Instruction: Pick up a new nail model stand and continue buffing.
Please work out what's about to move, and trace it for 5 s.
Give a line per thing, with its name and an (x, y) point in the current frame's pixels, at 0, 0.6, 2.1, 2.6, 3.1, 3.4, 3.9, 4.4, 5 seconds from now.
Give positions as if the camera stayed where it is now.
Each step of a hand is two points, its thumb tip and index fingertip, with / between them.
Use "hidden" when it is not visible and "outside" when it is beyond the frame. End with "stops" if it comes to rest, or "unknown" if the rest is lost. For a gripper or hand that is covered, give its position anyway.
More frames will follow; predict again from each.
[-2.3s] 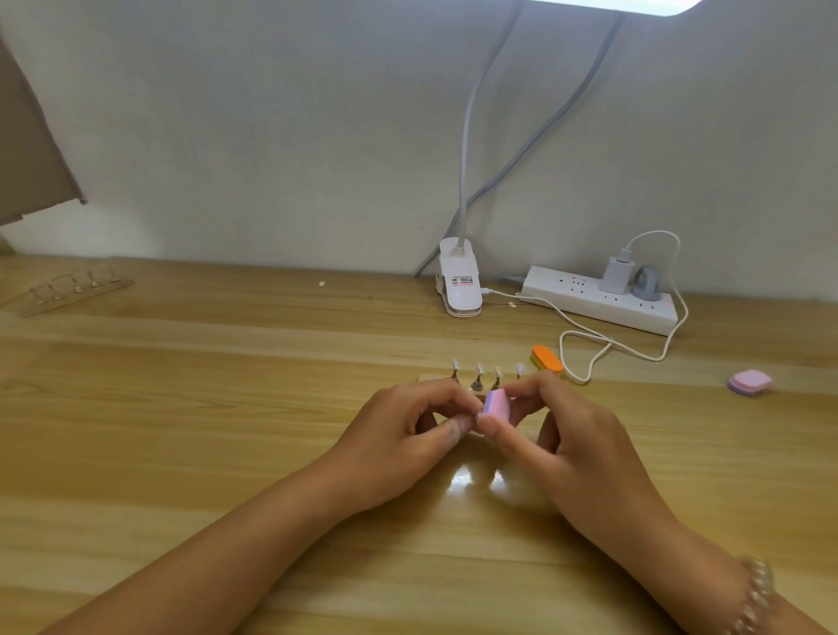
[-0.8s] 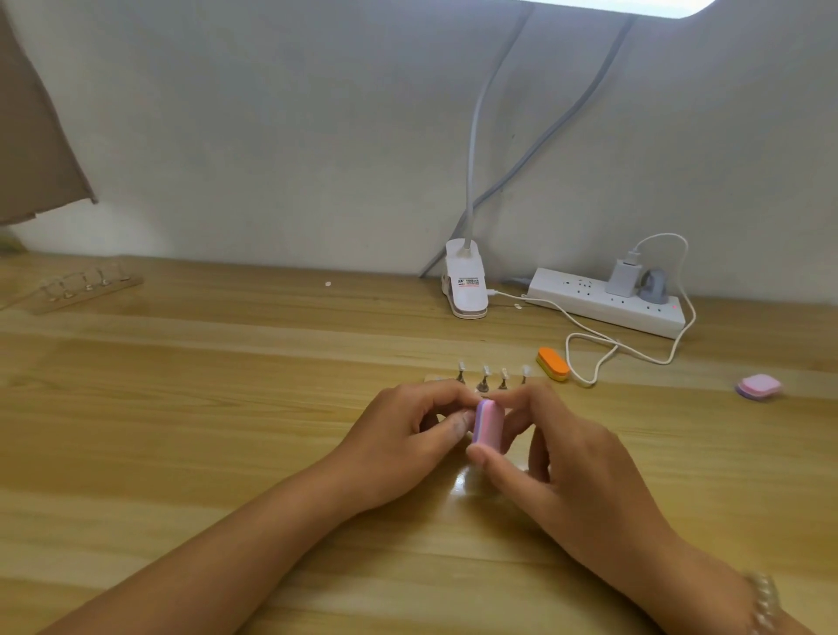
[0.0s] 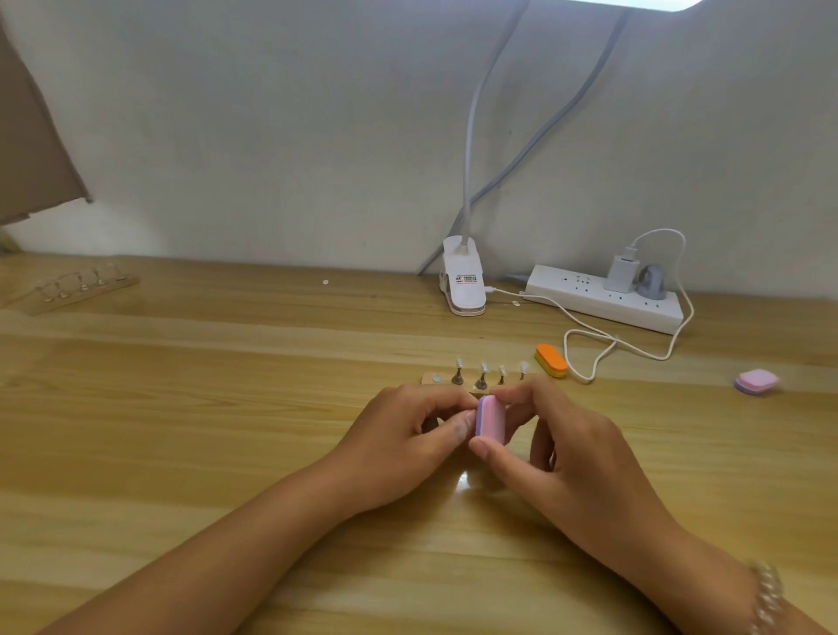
pink and purple nail buffer block: (490, 418) (491, 416) (501, 400) (498, 404) (480, 416) (495, 406) (482, 419) (479, 432) (484, 424)
left hand: (475, 410)/(491, 423) (470, 410)/(487, 421) (473, 409)/(480, 430) (471, 407)/(478, 430) (461, 404)/(473, 415) stops
right hand: (475, 447)/(489, 409) (476, 446)/(493, 409) (490, 433)/(502, 396) (484, 436)/(502, 403) (469, 450)/(481, 408) (486, 440)/(497, 398) (469, 448)/(492, 419) (460, 459)/(495, 427) (467, 448)/(507, 425)

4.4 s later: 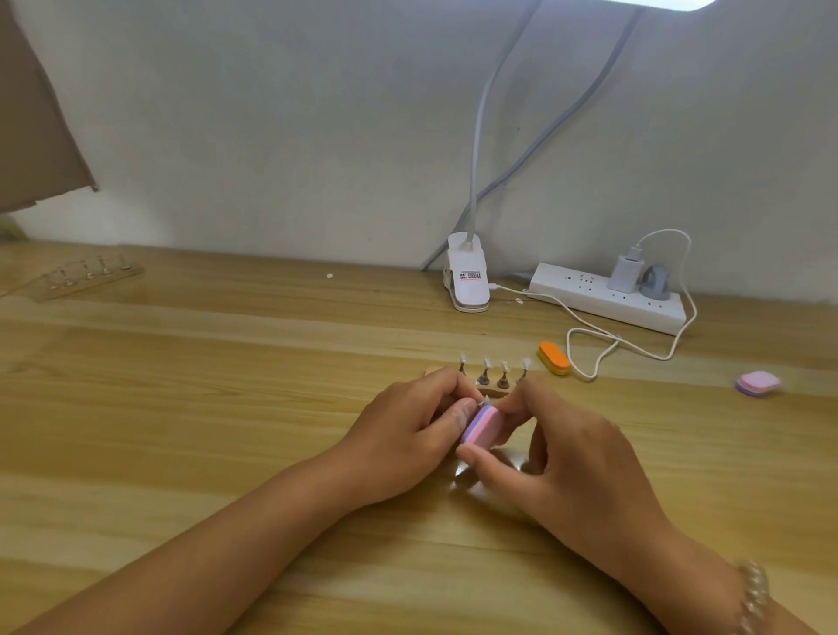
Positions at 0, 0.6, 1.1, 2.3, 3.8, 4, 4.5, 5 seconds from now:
pink and purple nail buffer block: (482, 426) (488, 418) (487, 419) (512, 393) (498, 403) (487, 412) (497, 406) (502, 402)
small metal nail stand with tip: (482, 402) (481, 399) hidden (483, 410) (481, 401) (478, 398) (479, 401) (432, 358)
left hand: (470, 402)/(481, 412) (467, 400)/(478, 414) (470, 402)/(480, 411) (472, 404)/(482, 414) (469, 404)/(477, 412) (466, 402)/(479, 412) (470, 402)/(480, 411) (436, 357)/(443, 355)
right hand: (463, 452)/(498, 422) (470, 442)/(510, 420) (471, 440)/(505, 415) (493, 416)/(515, 398) (481, 430)/(505, 409) (475, 441)/(499, 412) (480, 433)/(501, 408) (492, 425)/(511, 407)

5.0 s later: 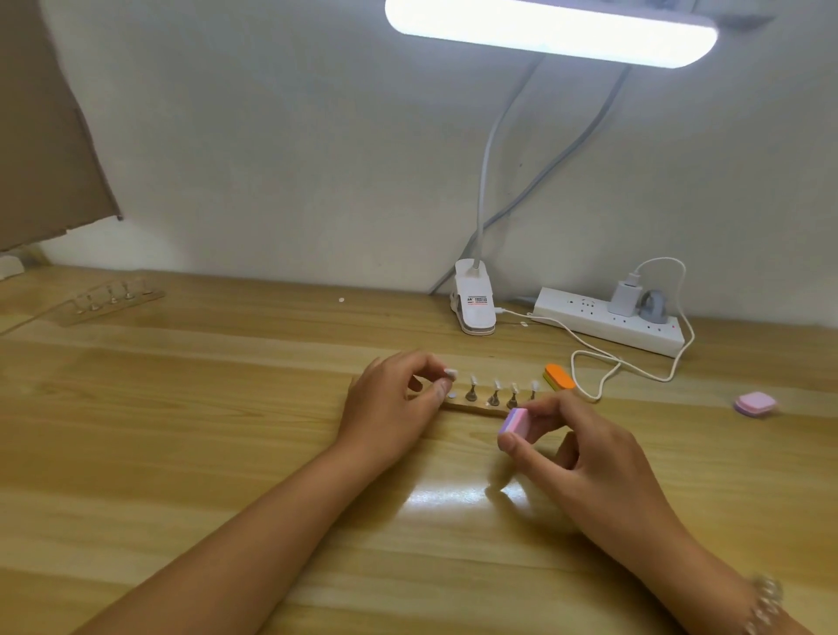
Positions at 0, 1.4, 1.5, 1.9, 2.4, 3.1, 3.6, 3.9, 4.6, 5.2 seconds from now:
pink and purple nail buffer block: (515, 423) (499, 438) (499, 438) (536, 406) (502, 441) (495, 448) (503, 437) (494, 448) (504, 429) (499, 431)
small metal nail stand with tip: (471, 390) (474, 392) (475, 394) (482, 419) hidden hidden hidden hidden (487, 438) (480, 430)
left hand: (449, 379)/(455, 377) (475, 392)/(479, 381) (475, 394)/(478, 384) (478, 429)/(484, 424) (482, 453)/(488, 455) (481, 449)/(490, 447) (480, 449)/(488, 447) (477, 450)/(490, 447) (476, 445)/(487, 447) (471, 436)/(487, 439)
right hand: (506, 444)/(523, 428) (488, 463)/(499, 428) (489, 462)/(499, 429) (525, 425)/(537, 403) (494, 457)/(504, 440) (483, 469)/(505, 448) (487, 459)/(507, 442) (484, 468)/(501, 445) (498, 451)/(495, 422) (491, 455)/(495, 419)

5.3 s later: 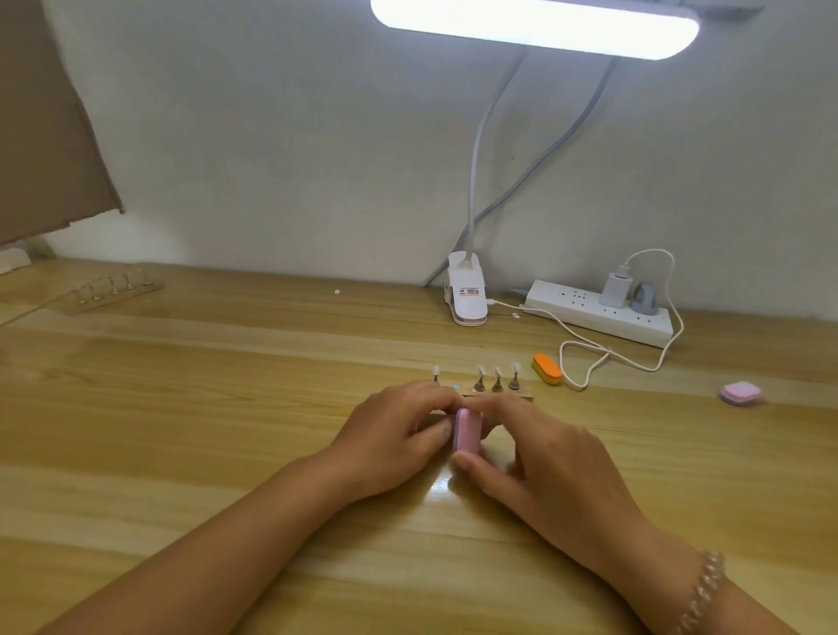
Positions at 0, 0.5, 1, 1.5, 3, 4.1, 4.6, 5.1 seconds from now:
pink and purple nail buffer block: (467, 431) (468, 433) (473, 425) (476, 418) (467, 430) (486, 421) (482, 425) (476, 431)
left hand: (451, 421)/(474, 419) (454, 424)/(473, 420) (453, 422)/(475, 418) (457, 420)/(473, 416) (461, 422)/(473, 421) stops
right hand: (460, 453)/(464, 412) (461, 451)/(464, 410) (467, 443)/(467, 409) (467, 444)/(465, 395) (456, 457)/(464, 417) (469, 443)/(493, 423) (468, 450)/(497, 430) (461, 456)/(493, 432)

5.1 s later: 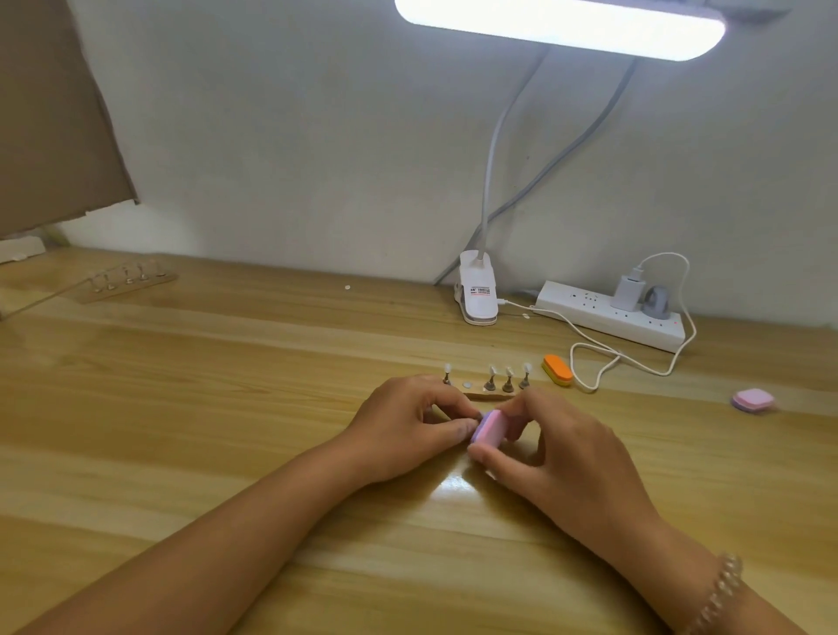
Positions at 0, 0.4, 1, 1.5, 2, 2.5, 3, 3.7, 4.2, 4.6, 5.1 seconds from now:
pink and purple nail buffer block: (488, 429) (499, 420) (478, 438) (482, 430) (491, 418) (496, 416) (496, 413) (479, 427) (480, 429) (491, 417) (482, 419)
right hand: (473, 454)/(505, 431) (481, 444)/(509, 426) (467, 460)/(489, 431) (471, 451)/(488, 424) (480, 443)/(487, 412) (481, 440)/(493, 413) (482, 437)/(493, 415) (471, 453)/(478, 419) (470, 452)/(486, 423) (477, 442)/(489, 412) (476, 445)/(496, 422)

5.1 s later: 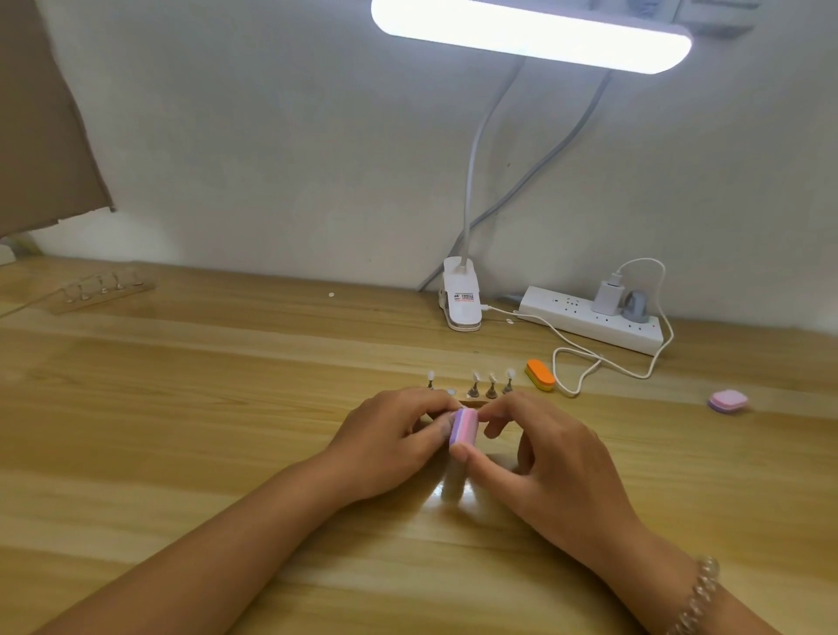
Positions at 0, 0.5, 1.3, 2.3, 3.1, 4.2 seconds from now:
pink and purple nail buffer block: (463, 427) (478, 409) (479, 417) (463, 429) (491, 404) (469, 426)
left hand: (456, 418)/(471, 426) (461, 432)/(484, 427) (458, 431)/(475, 431) (463, 430)/(483, 423) (472, 435)/(469, 435) (461, 416)/(477, 433)
right hand: (457, 454)/(478, 430) (470, 437)/(480, 412) (455, 445)/(484, 425) (454, 436)/(467, 407) (470, 421)/(485, 410) (455, 445)/(469, 403)

